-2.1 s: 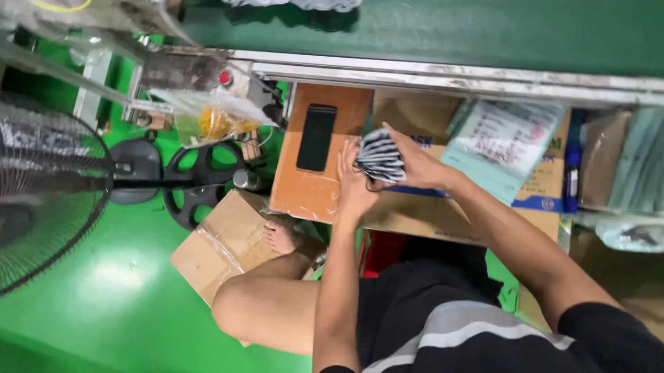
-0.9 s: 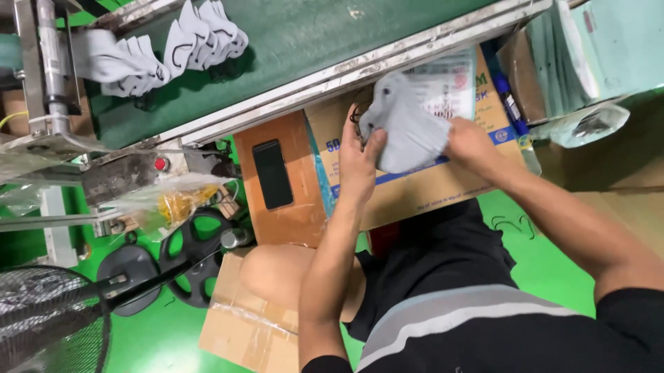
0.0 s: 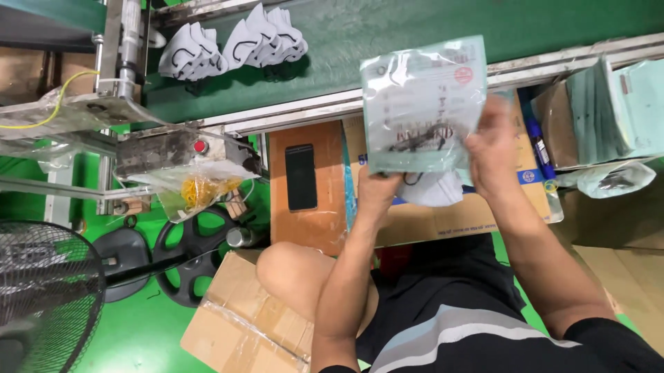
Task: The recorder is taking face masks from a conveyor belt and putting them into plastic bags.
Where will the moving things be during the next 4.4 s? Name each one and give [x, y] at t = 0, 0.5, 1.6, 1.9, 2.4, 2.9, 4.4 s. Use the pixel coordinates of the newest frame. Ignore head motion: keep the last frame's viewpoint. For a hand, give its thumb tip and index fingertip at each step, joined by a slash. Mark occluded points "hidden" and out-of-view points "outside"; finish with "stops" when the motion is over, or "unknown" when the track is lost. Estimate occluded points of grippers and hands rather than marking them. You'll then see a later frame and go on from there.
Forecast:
stack of grey face masks: [427, 161] [419, 110] [434, 188] [434, 187] [435, 189] [434, 191] [427, 195]
mint-green printed plastic bag: [423, 106] [424, 102] [430, 184] [430, 184] [432, 186] [430, 187] [427, 186]
left hand: [402, 166]/[401, 159] [395, 157]/[398, 156] [415, 175]/[412, 166] [414, 176]/[414, 171] [413, 177]/[414, 169] [408, 173]/[410, 167] [400, 167]/[394, 160]
right hand: [469, 139]/[477, 102] [413, 154]/[413, 146] [433, 170]/[435, 161] [433, 167]/[433, 160] [440, 167]/[439, 162] [437, 169]/[436, 161] [430, 163]/[432, 153]

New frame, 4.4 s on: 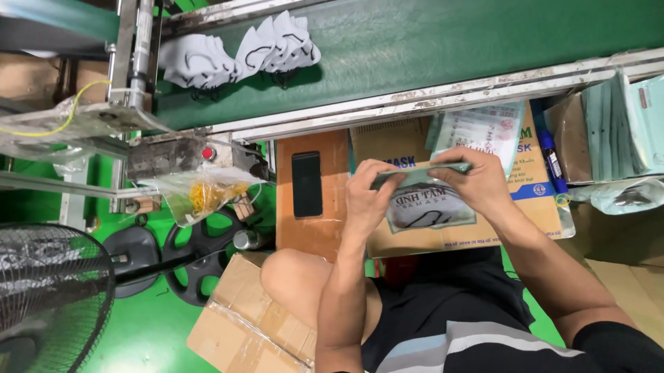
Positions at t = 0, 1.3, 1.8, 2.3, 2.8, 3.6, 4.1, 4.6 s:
stack of grey face masks: [427, 205] [467, 94] hidden hidden hidden hidden hidden hidden
mint-green printed plastic bag: [427, 197] [485, 80] hidden hidden hidden hidden hidden hidden
stack of grey face masks: [278, 47] [278, 47] [377, 48] [394, 152] [384, 160] [387, 162] [411, 156] [446, 191]
mint-green printed plastic bag: [477, 133] [477, 133] [477, 133] [477, 133] [477, 133] [477, 133] [477, 140] [462, 151]
left hand: [402, 176]/[396, 169] [398, 100]/[369, 57] [365, 49]/[368, 40] [390, 170]/[358, 125] [389, 177]/[373, 138] [389, 178]/[378, 156] [395, 164]/[394, 157] [430, 188]/[433, 186]
right hand: [432, 173]/[434, 163] [523, 86]/[524, 75] [464, 167]/[463, 153] [402, 162]/[402, 147] [396, 172]/[389, 133] [397, 173]/[400, 154] [475, 179]/[471, 168] [473, 150]/[475, 143]

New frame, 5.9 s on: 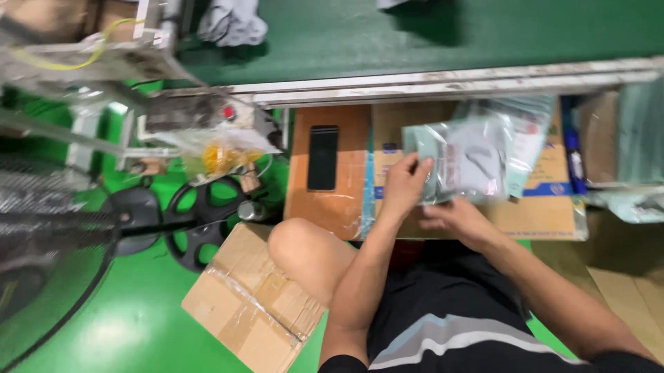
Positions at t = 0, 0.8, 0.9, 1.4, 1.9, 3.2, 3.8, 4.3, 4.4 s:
stack of grey face masks: [472, 159] [472, 199] [470, 203] [475, 195] [461, 204] outside hidden hidden hidden
mint-green printed plastic bag: [459, 161] [470, 189] [468, 193] [474, 188] [463, 197] outside hidden hidden hidden
stack of grey face masks: [232, 23] [232, 23] [232, 23] [232, 23] [232, 23] [320, 34] [438, 150] [416, 150] [413, 152]
left hand: [430, 162]/[431, 158] [451, 179]/[448, 166] [453, 187]/[453, 177] [450, 178]/[449, 169] [442, 177]/[441, 171] [324, 40]/[323, 33] [424, 176]/[407, 126] [412, 172]/[395, 140] [410, 171]/[392, 140]
right hand: [426, 209]/[418, 204] [484, 174]/[483, 167] [480, 178]/[479, 170] [486, 168]/[486, 162] [477, 177]/[476, 170] [484, 197]/[480, 188] [441, 162]/[442, 142] [408, 178]/[437, 115] [405, 179]/[432, 118]

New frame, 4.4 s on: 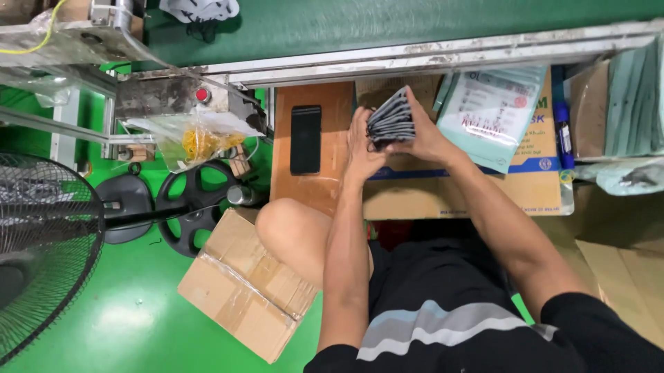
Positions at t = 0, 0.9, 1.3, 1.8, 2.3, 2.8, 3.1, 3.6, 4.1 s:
stack of grey face masks: [391, 119] [454, 143] [464, 150] [455, 151] [456, 98] [450, 150] [448, 178] [446, 187] [453, 180]
mint-green printed plastic bag: [492, 114] [495, 103] [483, 105] [459, 101] [458, 87] [448, 142] [446, 164] [447, 175] [454, 171]
left hand: [393, 141]/[371, 109] [438, 144]/[432, 133] [451, 154]/[453, 153] [434, 152]/[430, 142] [423, 140]/[426, 136] [408, 136]/[408, 128] [439, 163]/[431, 137] [434, 166]/[433, 161] [435, 166]/[433, 159]
right hand: [389, 150]/[413, 82] [485, 157]/[479, 145] [478, 153]/[478, 141] [487, 125]/[547, 82] [449, 130]/[457, 113] [446, 202]/[443, 188] [459, 153]/[462, 144] [451, 158]/[453, 150] [464, 151]/[465, 146]

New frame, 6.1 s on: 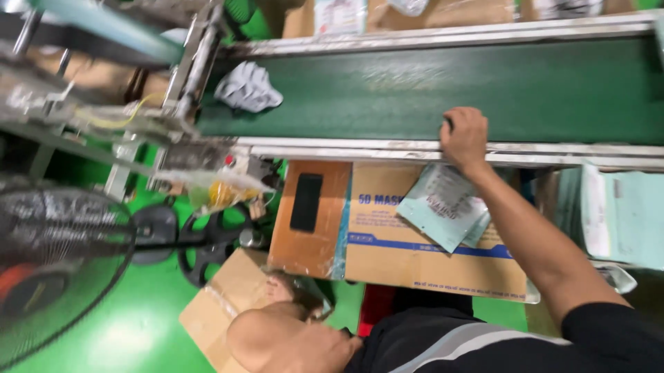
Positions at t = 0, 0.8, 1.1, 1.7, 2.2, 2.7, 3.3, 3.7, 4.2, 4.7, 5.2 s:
stack of grey face masks: [248, 88] [248, 88] [307, 82] [401, 151] [384, 211] [385, 201] [382, 212] [376, 196] [408, 220] [431, 214] [406, 208]
mint-green printed plastic bag: [443, 205] [443, 205] [443, 205] [443, 205] [443, 205] [443, 205] [443, 205] [456, 214] [459, 208] [428, 197] [388, 164]
left hand: [342, 356]/[345, 344] [407, 214]/[417, 205] [313, 111]/[306, 60] [376, 155]/[390, 141] [375, 234]/[350, 193] [371, 230]/[355, 194] [372, 235]/[363, 205] [362, 208]/[363, 205] [386, 225]/[388, 209] [407, 216]/[403, 212] [380, 214]/[382, 202]
right hand: [445, 125]/[447, 117] [444, 120]/[444, 118] [445, 118]/[446, 116] [434, 153]/[446, 122] [390, 235]/[388, 186] [379, 232]/[398, 177] [375, 242]/[395, 185] [444, 243]/[445, 231] [445, 247]/[443, 236] [455, 191]/[459, 191] [406, 211]/[425, 192]

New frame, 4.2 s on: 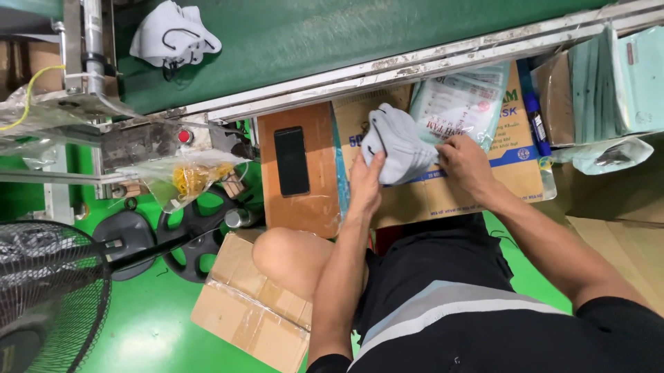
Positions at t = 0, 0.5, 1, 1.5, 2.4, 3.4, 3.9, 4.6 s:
stack of grey face masks: [398, 145] [424, 131] [386, 134] [388, 113] [402, 177] [390, 178] [414, 176] [413, 181]
mint-green printed plastic bag: [454, 112] [431, 99] [377, 73] [409, 64] [400, 165] [393, 170] [413, 169] [412, 173]
left hand: [382, 153]/[377, 137] [405, 134]/[398, 132] [375, 142]/[372, 129] [388, 136]/[389, 137] [390, 160]/[375, 128] [387, 158]/[386, 152] [373, 160]/[372, 152] [366, 156]/[367, 150]
right hand: [444, 160]/[439, 150] [455, 89]/[460, 86] [407, 126]/[426, 96] [403, 108]/[405, 83] [413, 146]/[415, 139] [405, 148]/[403, 142] [410, 145]/[411, 140] [391, 153]/[391, 142]

